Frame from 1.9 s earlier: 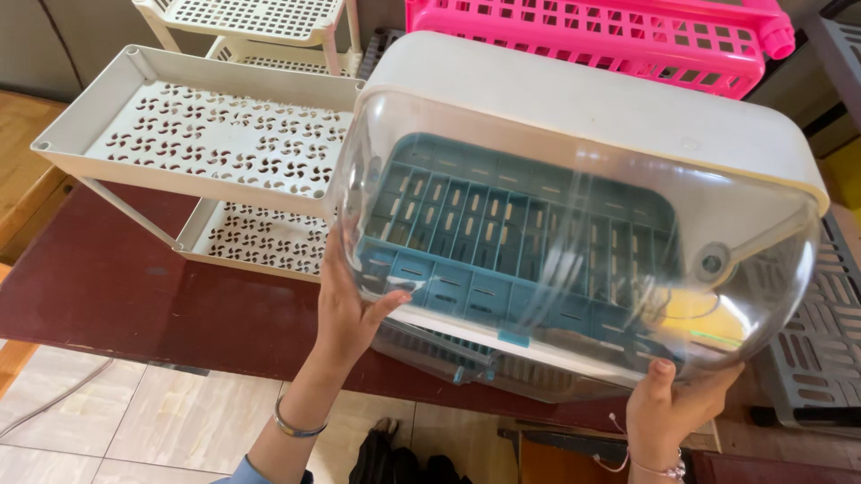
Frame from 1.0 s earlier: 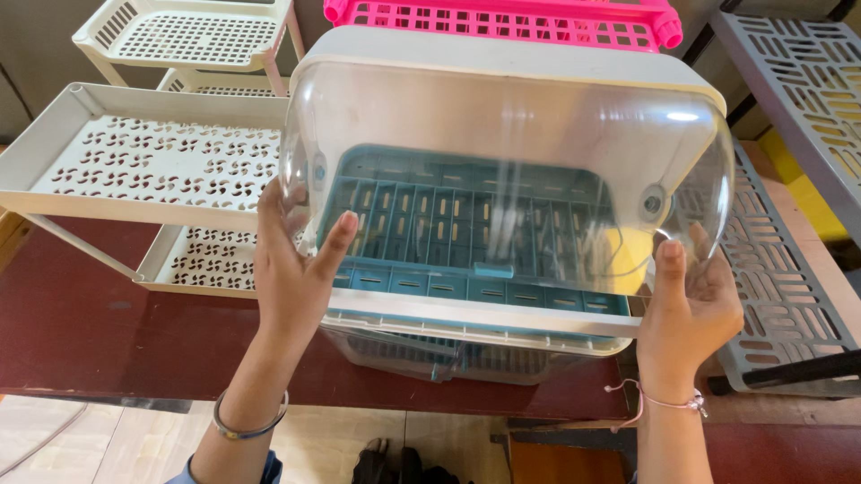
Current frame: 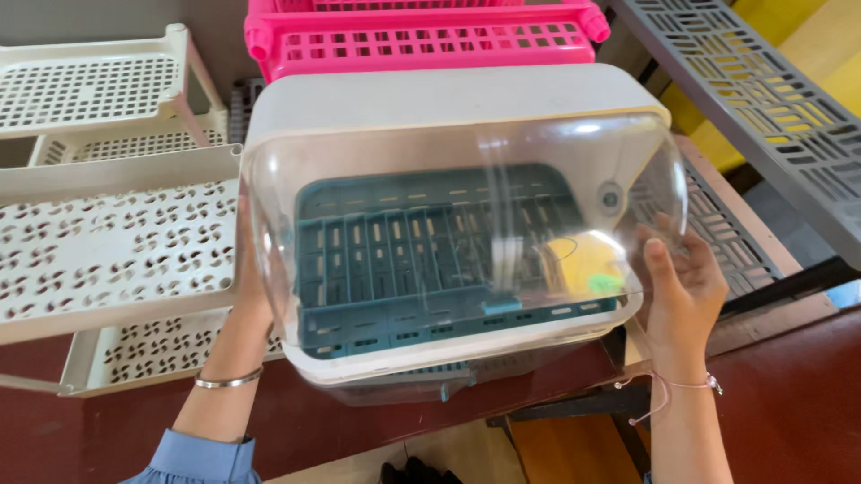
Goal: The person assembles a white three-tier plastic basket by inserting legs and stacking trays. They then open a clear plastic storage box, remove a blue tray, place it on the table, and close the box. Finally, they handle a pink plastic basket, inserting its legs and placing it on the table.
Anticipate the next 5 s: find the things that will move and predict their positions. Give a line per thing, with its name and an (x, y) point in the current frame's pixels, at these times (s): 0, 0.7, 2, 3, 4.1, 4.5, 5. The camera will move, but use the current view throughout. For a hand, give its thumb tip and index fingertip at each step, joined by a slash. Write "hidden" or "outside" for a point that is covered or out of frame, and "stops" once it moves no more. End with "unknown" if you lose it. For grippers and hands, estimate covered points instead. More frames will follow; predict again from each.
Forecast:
clear domed lid with white frame: (457, 222) (470, 235) (458, 256) (557, 408) outside outside outside
left hand: (286, 203)/(302, 194) (312, 223)/(327, 217) (261, 198)/(282, 184) (383, 337)/(402, 294) outside/(839, 471) outside outside
right hand: (656, 245)/(668, 221) (683, 304)/(646, 232) (743, 393)/(689, 322) outside outside outside outside

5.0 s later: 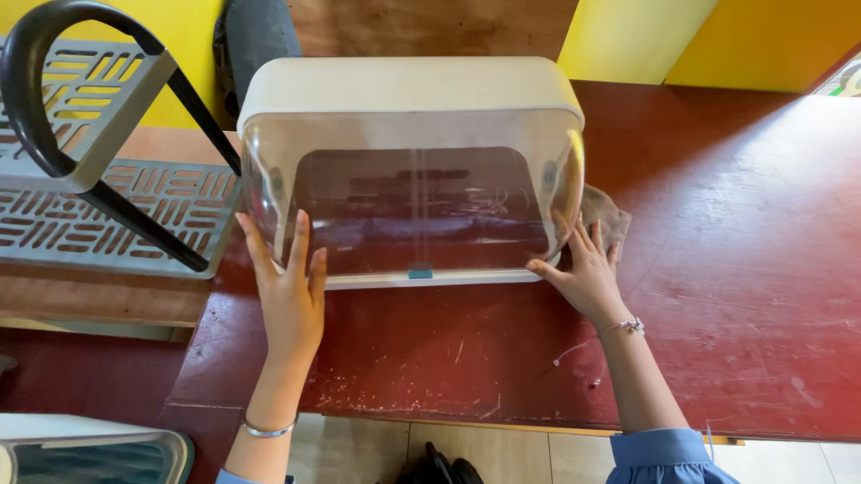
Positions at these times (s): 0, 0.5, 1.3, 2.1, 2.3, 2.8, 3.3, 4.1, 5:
clear domed lid with white frame: (414, 175) (426, 151) (385, 114) stops
blue slotted rack tray: outside outside outside outside outside outside outside outside (162, 476)
folded gray-brown cloth: (603, 219) (617, 270) (612, 271) (578, 283) stops
left hand: (329, 254)/(303, 213) (415, 243)/(429, 207) (421, 243)/(418, 193) outside/(256, 459) outside outside outside outside outside
right hand: (527, 266)/(562, 211) (535, 241)/(579, 237) (547, 236)/(556, 207) (311, 477)/(289, 396) outside/(230, 443) outside outside outside (376, 325)/(384, 271)

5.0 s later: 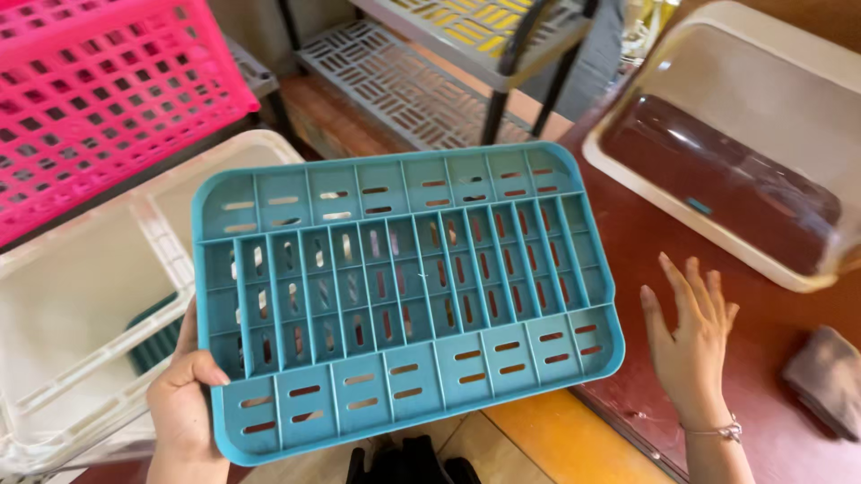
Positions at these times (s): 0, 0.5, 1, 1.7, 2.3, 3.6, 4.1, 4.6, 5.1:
blue slotted rack tray: (404, 296) (534, 301) (536, 248) (574, 248) (585, 238) stops
left hand: (217, 370)/(221, 276) (431, 319)/(442, 251) (446, 177)/(457, 164) (506, 233)/(513, 201) (507, 284)/(502, 242) (202, 338)/(170, 296) (144, 353)/(120, 350) (149, 368)/(136, 359) (199, 402)/(175, 335)
right hand: (640, 296)/(667, 258) (779, 381)/(807, 353) (743, 387)/(784, 350) (661, 357)/(717, 329) (668, 365)/(713, 323) (296, 272)/(289, 237) (219, 273)/(245, 257) (227, 281)/(260, 267) (223, 288)/(259, 262)

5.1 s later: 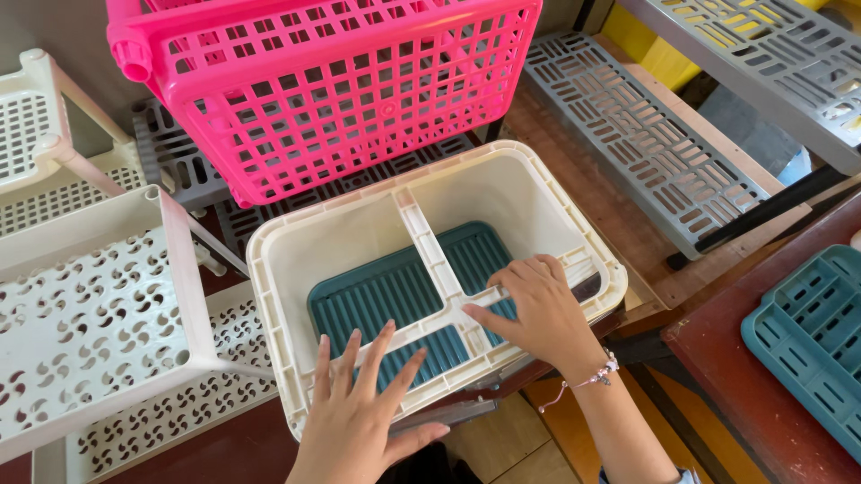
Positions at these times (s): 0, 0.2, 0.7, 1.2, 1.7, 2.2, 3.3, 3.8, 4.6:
white and clear storage box: (430, 289) (430, 289) (436, 289) (436, 283) (448, 293) (467, 311) (477, 322) (473, 311) (476, 314)
solid blue drip tray: hidden hidden hidden hidden hidden (472, 414) (497, 430) outside outside
left hand: (444, 432)/(421, 349) (421, 444)/(398, 383) (406, 420)/(373, 395) (293, 446)/(266, 446) (344, 441)/(363, 430) (378, 471)/(381, 470) outside outside outside
right hand: (469, 310)/(497, 288) (475, 323)/(491, 281) (491, 346)/(509, 328) (493, 311)/(508, 315) (496, 305)/(507, 314) (505, 284)/(519, 301) (489, 387)/(520, 329) (495, 397)/(525, 335) (569, 446)/(580, 412)

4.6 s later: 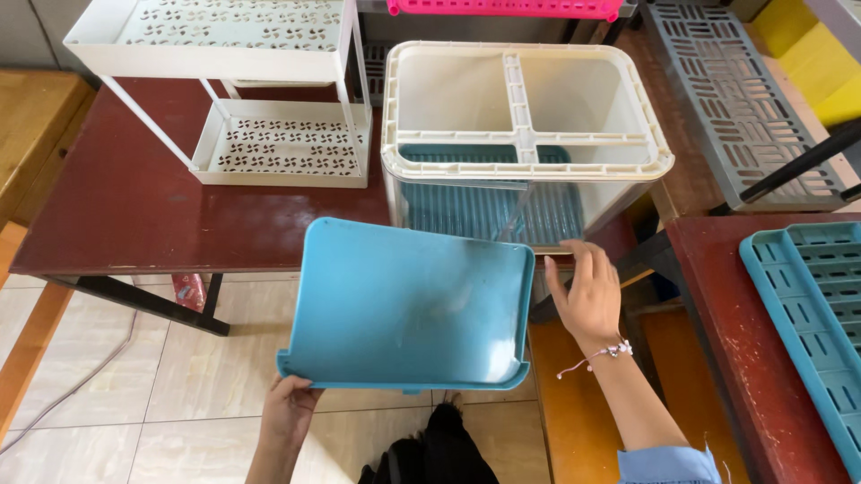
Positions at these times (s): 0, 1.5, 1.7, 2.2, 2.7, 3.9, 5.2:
white and clear storage box: (518, 141) (518, 141) (518, 141) (518, 141) (518, 141) (498, 154) (487, 208)
solid blue drip tray: (410, 309) (518, 334) (484, 307) (509, 304) (508, 289) (530, 140) (514, 203)
left hand: (305, 380)/(303, 366) (368, 298)/(371, 300) (355, 280)/(359, 277) (395, 267)/(393, 256) (381, 239)/(379, 230) (417, 114)/(387, 97) (366, 180)/(370, 149)
right hand: (547, 261)/(567, 240) (675, 321)/(643, 277) (642, 301)/(662, 260) (580, 295)/(586, 280) (626, 250)/(655, 237) (683, 143)/(667, 141) (679, 271)/(663, 247)

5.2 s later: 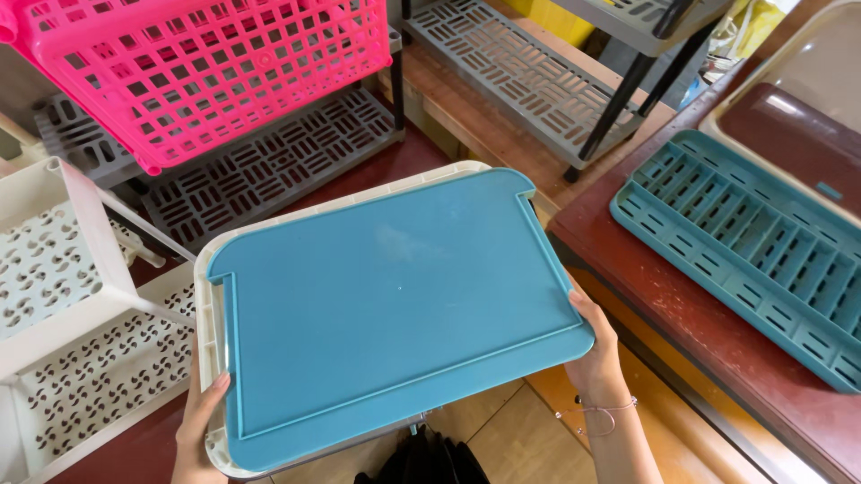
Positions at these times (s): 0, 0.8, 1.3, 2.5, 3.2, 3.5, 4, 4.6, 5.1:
white and clear storage box: (377, 329) outside outside outside outside outside outside outside hidden
solid blue drip tray: (400, 309) (539, 458) outside outside outside outside outside outside hidden
left hand: (228, 387)/(212, 340) (320, 427)/(318, 356) (444, 457)/(445, 379) outside outside outside outside outside outside
right hand: (578, 292)/(548, 263) outside outside unknown

